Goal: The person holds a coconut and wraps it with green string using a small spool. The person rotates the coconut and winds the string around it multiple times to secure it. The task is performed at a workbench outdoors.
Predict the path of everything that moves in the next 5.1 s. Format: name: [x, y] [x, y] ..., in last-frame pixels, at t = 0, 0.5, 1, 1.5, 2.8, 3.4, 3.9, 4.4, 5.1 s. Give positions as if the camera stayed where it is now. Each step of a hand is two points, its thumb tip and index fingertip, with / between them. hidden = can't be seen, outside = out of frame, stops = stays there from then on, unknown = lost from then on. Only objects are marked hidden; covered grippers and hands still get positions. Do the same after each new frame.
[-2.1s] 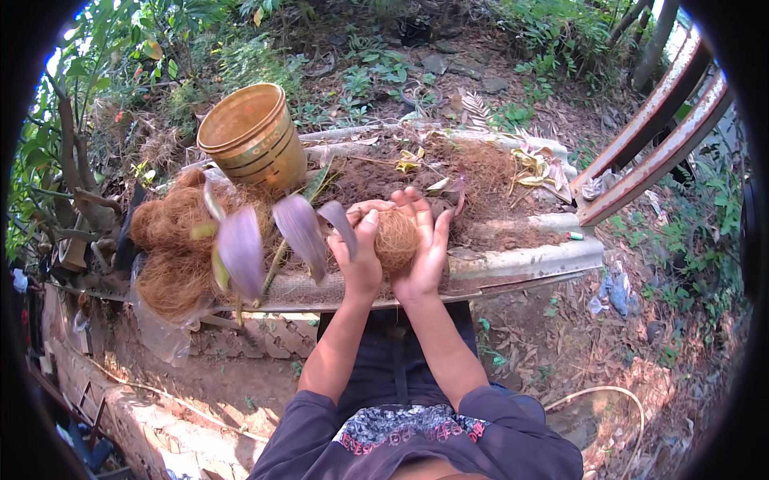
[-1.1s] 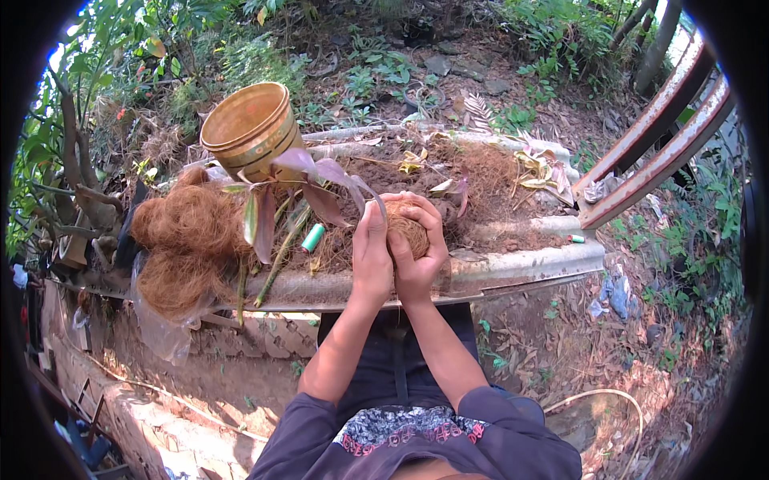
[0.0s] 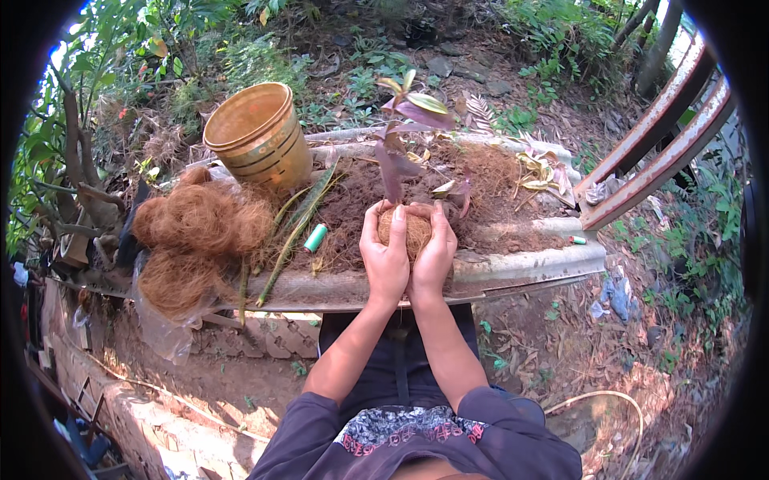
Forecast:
left hand: [397, 211]/[392, 201] [407, 215]/[408, 204] [405, 217]/[412, 202] [401, 221]/[401, 196] [393, 223]/[386, 205] [391, 223]/[384, 208] [394, 226]/[386, 213] [399, 226]/[397, 203] [396, 226]/[394, 209]
right hand: [444, 213]/[408, 209] [444, 217]/[419, 208] [435, 215]/[408, 207] [432, 218]/[405, 208] [411, 215]/[403, 201] [419, 221]/[409, 195] [427, 255]/[408, 204] [431, 219]/[404, 205] [464, 253]/[425, 202]

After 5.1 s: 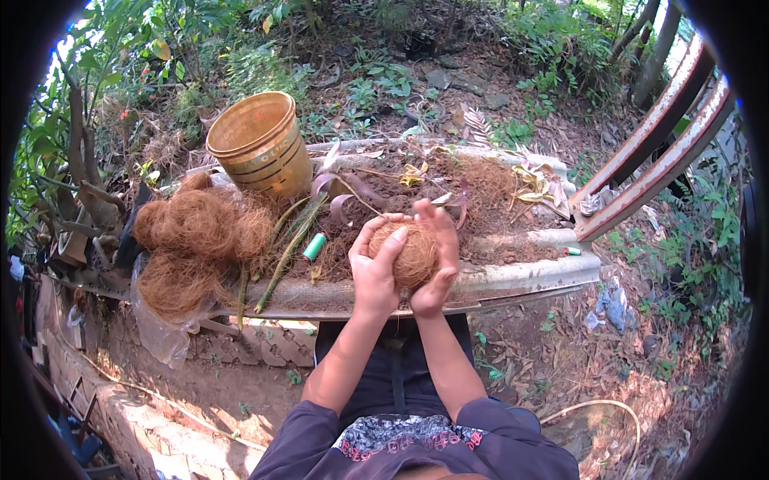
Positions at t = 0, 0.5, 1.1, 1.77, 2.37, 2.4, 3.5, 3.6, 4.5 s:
coconut fiber ball with purple-leaved plant: [404, 254] [394, 249] [392, 251] [401, 244] [401, 247] [404, 245] [393, 242] [393, 243] [393, 249]
left hand: [398, 234]/[396, 218] [397, 233]/[391, 219] [394, 237]/[394, 222] [390, 221]/[393, 207] [388, 224]/[394, 213] [389, 224]/[394, 213] [386, 222]/[388, 207] [386, 222]/[392, 209] [394, 232]/[397, 220]
right hand: [463, 261]/[427, 211] [423, 237]/[405, 204] [424, 234]/[410, 206] [444, 225]/[412, 213] [430, 224]/[409, 216] [427, 222]/[406, 217] [429, 228]/[404, 212] [425, 237]/[404, 215] [417, 234]/[403, 227]

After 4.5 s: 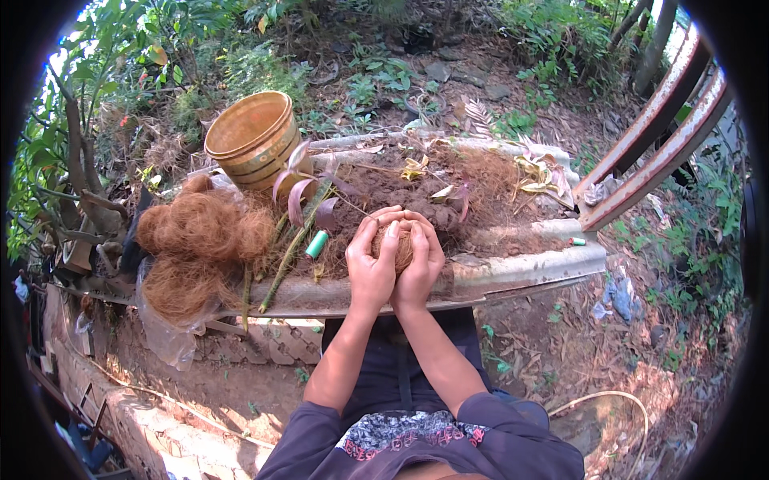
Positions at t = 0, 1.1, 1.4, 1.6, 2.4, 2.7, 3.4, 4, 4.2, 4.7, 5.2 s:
coconut fiber ball with purple-leaved plant: [394, 246] [386, 250] [383, 249] [387, 249] [328, 250] [287, 254] [298, 249] [355, 244] [375, 251] [369, 256] [384, 270]
small green thread spool: [317, 245] [317, 245] [317, 245] [317, 245] [317, 245] [317, 245] [325, 213] [391, 197] [387, 206] [422, 229] hidden
left hand: [394, 228]/[398, 216] [377, 227]/[357, 205] [385, 223]/[390, 220] [389, 224]/[385, 209] [292, 247]/[315, 215] [243, 263]/[269, 227] [253, 253]/[282, 222] [314, 230]/[352, 211] [333, 229]/[377, 213] [326, 237]/[365, 224] [369, 252]/[384, 228]
right hand: [418, 230]/[404, 223] [405, 222]/[390, 223] [411, 225]/[393, 220] [408, 227]/[398, 225] [355, 219]/[332, 225] [326, 220]/[313, 211] [332, 221]/[333, 203] [405, 194]/[399, 174] [398, 209]/[400, 183] [421, 216]/[409, 206] [418, 232]/[415, 219]

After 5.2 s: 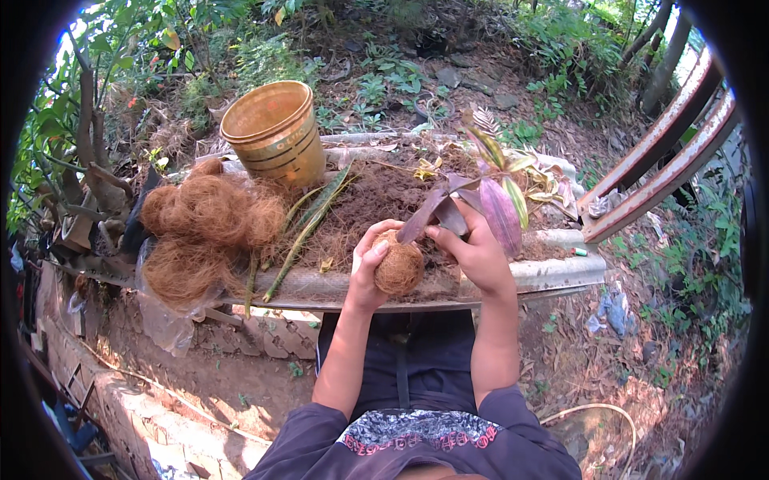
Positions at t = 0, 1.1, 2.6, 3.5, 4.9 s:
coconut fiber ball with purple-leaved plant: [396, 265] [407, 290] [404, 291] [405, 291] [399, 258]
small green thread spool: hidden [441, 241] [442, 246] [440, 247] [436, 297]
left hand: [384, 246]/[398, 223] [401, 253]/[406, 230] [392, 263]/[390, 230] [386, 271]/[393, 270] [367, 238]/[374, 244]
right hand: [434, 229]/[431, 216] [428, 260]/[407, 244] [417, 265]/[408, 257] [417, 267]/[412, 256] [416, 293]/[415, 273]

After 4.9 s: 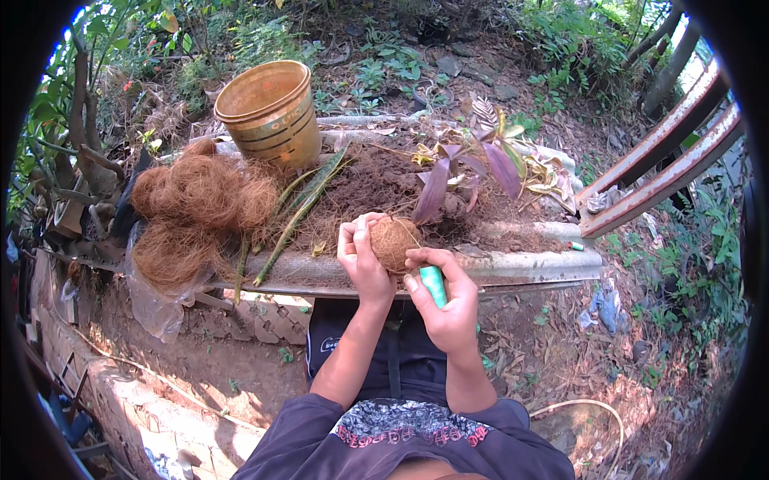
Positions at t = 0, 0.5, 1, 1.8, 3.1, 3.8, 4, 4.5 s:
coconut fiber ball with purple-leaved plant: [394, 244] [394, 239] [402, 235] [386, 249] [401, 264] [414, 247] [412, 249] [407, 237]
small green thread spool: [433, 286] [407, 312] [414, 300] [449, 264] [461, 264] [464, 260] [466, 255] [452, 282]
left hand: [361, 222]/[369, 228] [350, 214]/[369, 219] [382, 223]/[388, 214] [339, 223]/[385, 214] [400, 258]/[377, 241] [389, 255]/[391, 234] [399, 269]/[384, 236] [410, 259]/[387, 237]
right hand: [411, 280]/[410, 260] [387, 313]/[373, 302] [398, 305]/[378, 297] [446, 245]/[430, 239] [450, 254]/[449, 230] [449, 260]/[459, 235] [456, 250]/[462, 228] [437, 278]/[441, 267]

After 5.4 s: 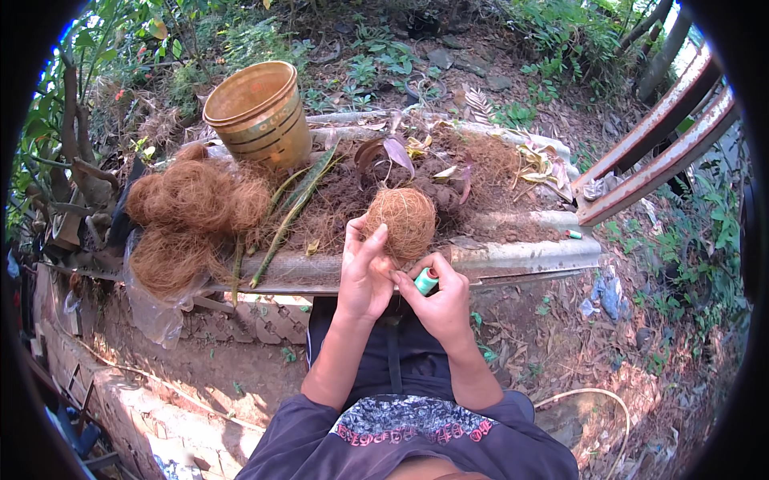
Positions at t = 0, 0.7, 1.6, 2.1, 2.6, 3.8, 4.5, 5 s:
coconut fiber ball with purple-leaved plant: [400, 223] [399, 228] [409, 251] [425, 250] [417, 255] [390, 234] [393, 233] [386, 233]
small green thread spool: [424, 283] [446, 254] [458, 282] [424, 293] [435, 298] [421, 296] [417, 308] [439, 294]
left hand: [379, 230]/[369, 215] [364, 231]/[378, 206] [414, 275]/[395, 241] [395, 262]/[392, 241] [388, 251]/[379, 230] [378, 233]/[382, 208] [380, 230]/[388, 212] [371, 224]/[389, 209]
right hand: [399, 277]/[412, 271] [442, 258]/[437, 254] [442, 289]/[440, 275] [402, 301]/[398, 288] [417, 313]/[413, 304] [406, 299]/[407, 284] [402, 305]/[402, 300] [428, 286]/[430, 279]

